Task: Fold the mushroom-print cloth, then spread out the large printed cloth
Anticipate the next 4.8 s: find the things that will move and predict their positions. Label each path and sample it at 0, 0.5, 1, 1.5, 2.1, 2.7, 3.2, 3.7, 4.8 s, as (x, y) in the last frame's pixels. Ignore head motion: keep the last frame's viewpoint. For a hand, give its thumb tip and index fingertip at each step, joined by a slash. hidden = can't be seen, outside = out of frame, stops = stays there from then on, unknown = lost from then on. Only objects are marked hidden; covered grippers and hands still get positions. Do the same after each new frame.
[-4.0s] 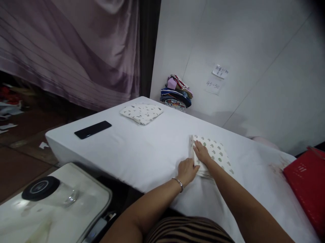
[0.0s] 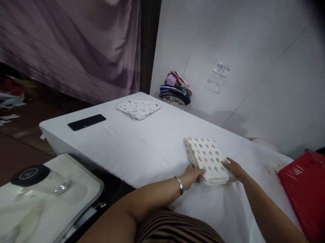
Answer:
white mushroom-print cloth: (207, 160) (208, 160) (209, 165) (211, 164) (201, 157) (181, 147) stops

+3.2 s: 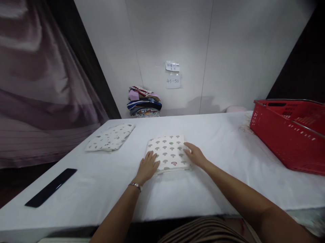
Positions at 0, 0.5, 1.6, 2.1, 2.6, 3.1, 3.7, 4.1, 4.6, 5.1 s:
left hand: (158, 162)/(157, 155) (162, 155)/(159, 148) (161, 153)/(158, 147) (161, 152)/(158, 147) (172, 154)/(169, 148) (180, 155)/(177, 149) (186, 153)/(184, 150) (183, 152)/(183, 148) (161, 151)/(158, 146) (160, 150)/(158, 146)
right hand: (186, 151)/(183, 146) (188, 145)/(188, 149) (184, 145)/(185, 147) (186, 147)/(186, 148) (188, 148)/(189, 151) (190, 151)/(191, 152) (188, 149)/(190, 151) (187, 151)/(189, 152) (184, 145)/(186, 148) (185, 146)/(186, 147)

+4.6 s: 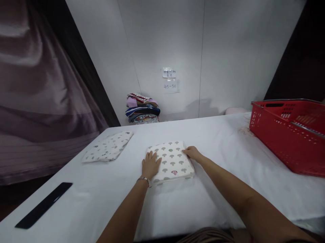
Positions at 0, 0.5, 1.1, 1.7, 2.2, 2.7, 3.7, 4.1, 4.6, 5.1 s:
left hand: (160, 159)/(157, 154) (159, 158)/(156, 154) (159, 158)/(156, 152) (167, 164)/(163, 156) (165, 160)/(161, 153) (161, 159)/(158, 153) (156, 170)/(149, 166) (166, 177)/(163, 167) (167, 186)/(166, 174) (164, 184)/(164, 174)
right hand: (183, 152)/(186, 154) (185, 152)/(186, 154) (184, 149)/(185, 151) (164, 154)/(165, 144) (166, 154)/(170, 145) (171, 152)/(176, 145) (190, 161)/(193, 152) (178, 179)/(174, 165) (179, 183)/(175, 169) (162, 176)/(164, 161)

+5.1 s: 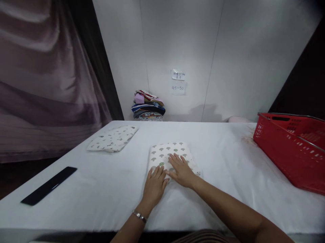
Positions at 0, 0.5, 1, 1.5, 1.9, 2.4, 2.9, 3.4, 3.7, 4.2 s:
left hand: (167, 179)/(168, 170) (161, 170)/(159, 161) (158, 161)/(158, 154) (161, 158)/(158, 152) (162, 154)/(161, 148) (162, 155)/(162, 148) (163, 154)/(162, 149) (165, 171)/(165, 164) (161, 185)/(165, 172) (148, 175)/(158, 166)
right hand: (168, 171)/(169, 158) (162, 163)/(164, 154) (157, 155)/(160, 147) (165, 151)/(167, 145) (166, 150)/(168, 144) (174, 148)/(177, 142) (175, 156)/(176, 150) (182, 167)/(179, 158) (194, 179)/(186, 169) (187, 180)/(177, 173)

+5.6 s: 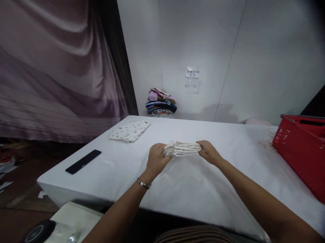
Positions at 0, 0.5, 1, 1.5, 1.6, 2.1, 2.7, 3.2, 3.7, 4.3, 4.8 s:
white mushroom-print cloth: (182, 148) (202, 174) (191, 174) (192, 176) (192, 176) (191, 176) (192, 177) (192, 177) (192, 176) (191, 176) (189, 176)
left hand: (170, 155)/(170, 151) (177, 158)/(175, 156) (164, 160)/(157, 154) (167, 154)/(167, 154) (167, 155)/(167, 154) (167, 155)/(168, 156) (166, 153)/(167, 154) (166, 153)/(168, 154) (165, 151)/(167, 152) (165, 151)/(167, 151) (177, 158)/(173, 150)
right hand: (200, 151)/(196, 144) (200, 136)/(197, 124) (185, 142)/(182, 138) (182, 146)/(180, 147) (182, 146)/(180, 147) (182, 146)/(181, 148) (181, 146)/(180, 148) (181, 146)/(180, 148) (180, 145)/(179, 146) (180, 145)/(178, 147) (178, 147)/(176, 142)

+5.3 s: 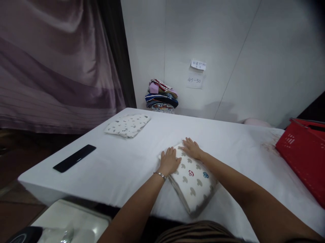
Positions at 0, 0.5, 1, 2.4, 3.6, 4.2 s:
white mushroom-print cloth: (190, 174) (191, 171) (196, 173) (190, 171) (203, 155) (202, 153)
left hand: (180, 158)/(176, 149) (180, 158)/(176, 150) (181, 160)/(177, 151) (184, 159)/(179, 150) (185, 152)/(181, 154) (180, 147)/(181, 151)
right hand: (182, 149)/(182, 142) (184, 160)/(185, 151) (178, 198)/(177, 177) (206, 173)/(206, 162) (214, 142)/(219, 135) (191, 147)/(190, 149)

